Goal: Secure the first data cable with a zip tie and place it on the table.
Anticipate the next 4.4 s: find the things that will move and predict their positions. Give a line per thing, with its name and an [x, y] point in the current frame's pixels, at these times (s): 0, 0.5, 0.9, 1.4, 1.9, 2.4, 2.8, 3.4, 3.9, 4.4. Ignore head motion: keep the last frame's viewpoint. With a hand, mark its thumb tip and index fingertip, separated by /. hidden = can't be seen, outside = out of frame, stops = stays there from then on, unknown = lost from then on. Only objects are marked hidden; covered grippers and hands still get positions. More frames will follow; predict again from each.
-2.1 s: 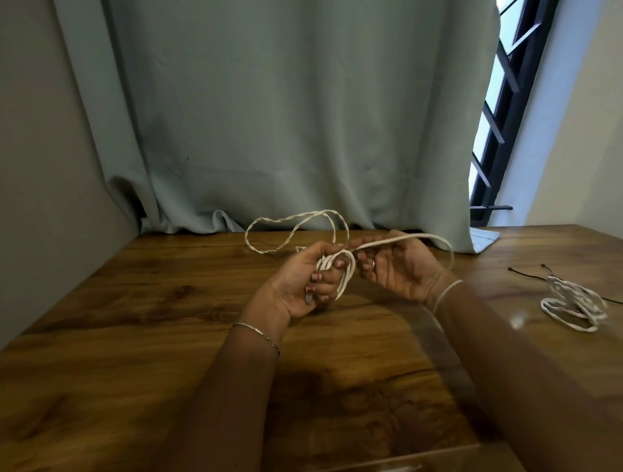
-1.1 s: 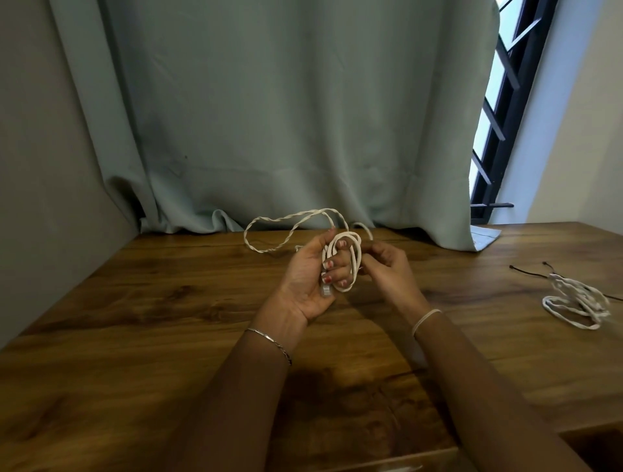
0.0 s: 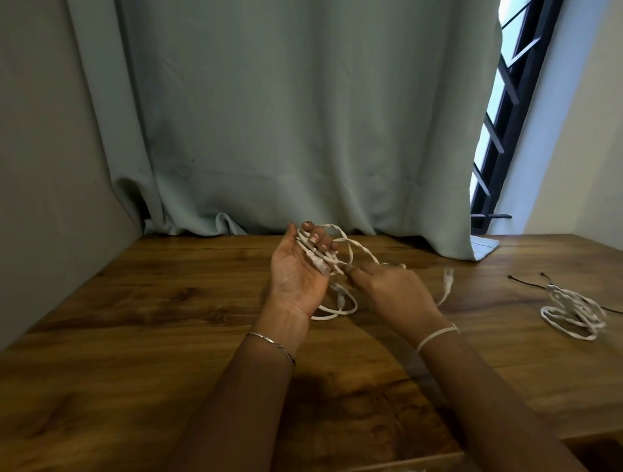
white coiled data cable: [322, 254] [334, 267] [362, 273] [333, 249] [333, 266] [352, 281] [354, 283] [335, 281] [340, 281] [348, 281]
left hand: [297, 224]/[312, 230] [331, 233]/[346, 251] [354, 231]/[373, 273] [309, 223]/[329, 234] [336, 234]/[351, 257] [346, 231]/[366, 280] [359, 242]/[355, 275] [334, 249]/[341, 270] [331, 249]/[344, 263] [335, 245]/[343, 256]
right hand: [362, 300]/[350, 277] [353, 283]/[339, 266] [366, 246]/[371, 246] [354, 274]/[350, 272] [338, 295]/[325, 290] [357, 259]/[361, 250] [356, 256]/[354, 254] [350, 253]/[335, 255] [349, 258]/[340, 250] [353, 257]/[346, 253]

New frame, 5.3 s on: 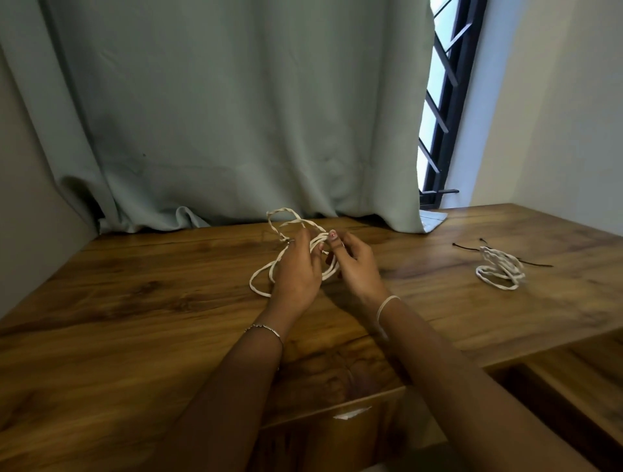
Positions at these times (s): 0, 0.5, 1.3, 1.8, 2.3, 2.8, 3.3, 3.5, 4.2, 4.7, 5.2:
white coiled data cable: [324, 256] [400, 257] [444, 256] [438, 256] [420, 253] [348, 253] [254, 256] [228, 256] [213, 260] [208, 269] [213, 274]
black zip tie: [514, 258] [514, 258] [509, 256] [518, 239] [486, 187] [371, 190] [286, 234] [252, 252] [231, 262] [219, 255] [222, 252]
left hand: [320, 240]/[319, 236] [390, 246]/[390, 241] [435, 243]/[438, 238] [430, 242]/[430, 237] [409, 245]/[405, 236] [340, 240]/[336, 234] [245, 245]/[242, 237] [222, 247]/[220, 238] [221, 240]/[220, 237] [212, 249]/[211, 241] [209, 253]/[207, 248]
right hand: [331, 234]/[320, 237] [428, 227]/[421, 231] [521, 254]/[518, 249] [527, 240]/[529, 241] [473, 201]/[481, 198] [360, 212]/[368, 203] [271, 245]/[268, 239] [243, 259]/[239, 247] [230, 263]/[222, 242] [215, 262]/[211, 248] [224, 242]/[230, 220]

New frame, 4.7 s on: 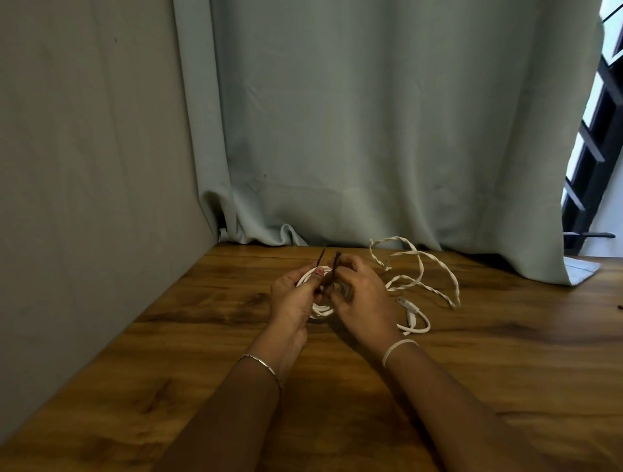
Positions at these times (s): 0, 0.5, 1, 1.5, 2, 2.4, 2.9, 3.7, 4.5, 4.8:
white coiled data cable: [317, 291] [321, 296] [331, 300] [332, 298] [329, 298] [333, 299] stops
black zip tie: [330, 278] [335, 276] [350, 293] [348, 297] [347, 300] [349, 302] [346, 303] [353, 305] [344, 293] [342, 291]
left hand: [324, 271]/[323, 263] [319, 275]/[317, 269] [332, 277]/[328, 276] [329, 275]/[329, 270] [325, 274]/[323, 269] [330, 275]/[330, 269] [326, 276]/[325, 271] [335, 280]/[332, 272] [336, 276]/[336, 272] [339, 279]/[338, 278]
right hand: [326, 285]/[324, 270] [339, 266]/[347, 244] [356, 256]/[361, 240] [349, 263]/[352, 255] [350, 264]/[350, 262] [352, 264]/[352, 260] [348, 268]/[346, 264] [351, 267]/[352, 262] [343, 271]/[345, 264] [339, 276]/[341, 269]

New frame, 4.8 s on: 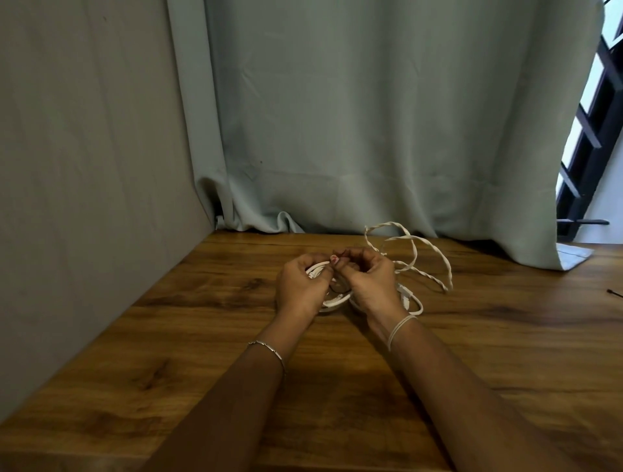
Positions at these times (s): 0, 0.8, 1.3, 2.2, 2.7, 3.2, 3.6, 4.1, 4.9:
white coiled data cable: [329, 287] [337, 298] [335, 296] [336, 297] [334, 296] [338, 300] [353, 306] [356, 311] [342, 303]
black zip tie: [337, 274] [342, 268] [341, 272] [344, 270] [340, 267] [343, 264] [366, 258] [367, 259] [344, 262]
left hand: [334, 263]/[333, 262] [344, 280]/[343, 272] [338, 279]/[337, 274] [341, 275]/[339, 274] [338, 268]/[334, 273] [348, 274]/[340, 271] [363, 282]/[356, 275] [366, 285]/[362, 281] [347, 275]/[342, 265]
right hand: [334, 260]/[336, 253] [364, 243]/[360, 238] [337, 259]/[338, 252] [351, 253]/[344, 244] [341, 259]/[346, 252] [354, 248]/[352, 244] [384, 230]/[384, 230] [381, 237]/[381, 230] [344, 253]/[343, 249]

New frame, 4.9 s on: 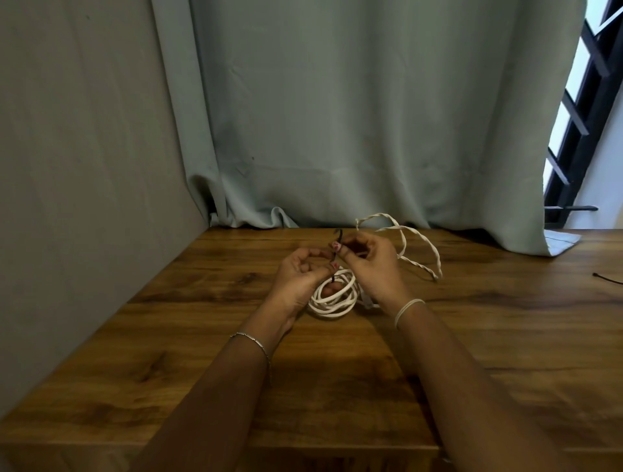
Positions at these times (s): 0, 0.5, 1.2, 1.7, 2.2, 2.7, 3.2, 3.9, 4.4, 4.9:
white coiled data cable: [334, 294] [339, 292] [344, 288] [330, 277] [328, 269] [324, 270] [320, 276] [322, 273] [323, 275] [334, 282]
black zip tie: [335, 254] [343, 251] [349, 240] [329, 253] [324, 252] [323, 254] [323, 267] [337, 245] [335, 246] [347, 256]
left hand: [338, 266]/[333, 257] [344, 265]/[341, 265] [351, 276]/[348, 246] [329, 261]/[327, 238] [321, 257]/[323, 237] [328, 263]/[323, 243] [323, 261]/[318, 254] [329, 259]/[325, 247] [326, 260]/[325, 246] [336, 267]/[337, 247]
right hand: [334, 245]/[333, 241] [340, 239]/[342, 237] [343, 252]/[347, 244] [327, 252]/[326, 254] [329, 273]/[323, 252] [326, 277]/[334, 248] [323, 264]/[328, 251] [335, 247]/[334, 244] [336, 243]/[343, 232] [351, 235]/[349, 227]

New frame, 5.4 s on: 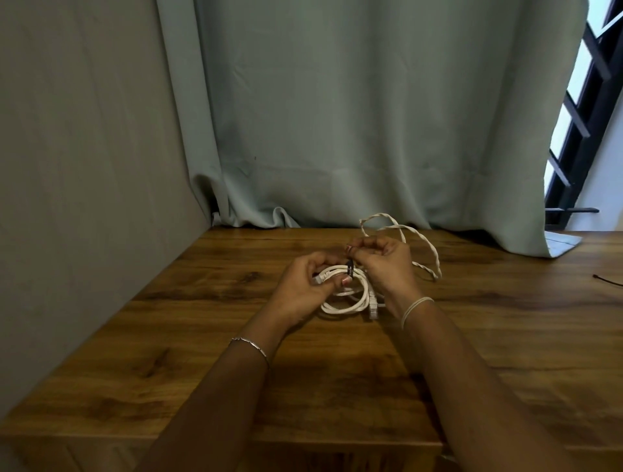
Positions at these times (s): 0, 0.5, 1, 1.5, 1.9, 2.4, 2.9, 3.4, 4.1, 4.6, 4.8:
white coiled data cable: [346, 290] [337, 284] [332, 281] [329, 277] [328, 277] [323, 275] stops
black zip tie: [350, 266] [340, 262] [333, 261] [329, 257] [327, 256] [322, 256] [320, 254] [329, 254] stops
left hand: [348, 281]/[349, 262] [340, 271]/[340, 253] [333, 265]/[334, 250] [331, 261]/[330, 248] [328, 261]/[328, 252] [325, 259]/[324, 254] [320, 258]/[324, 257] [328, 262]/[324, 252] [328, 259]/[324, 244] [327, 261]/[321, 245] [328, 264]/[324, 247]
right hand: [346, 250]/[350, 246] [340, 253]/[330, 262] [325, 282]/[324, 271] [326, 285]/[329, 261] [329, 280]/[332, 256] [328, 267]/[329, 252] [322, 274]/[322, 260] [336, 251]/[332, 248] [332, 251]/[334, 247] [331, 255]/[331, 247] [332, 258]/[331, 249]

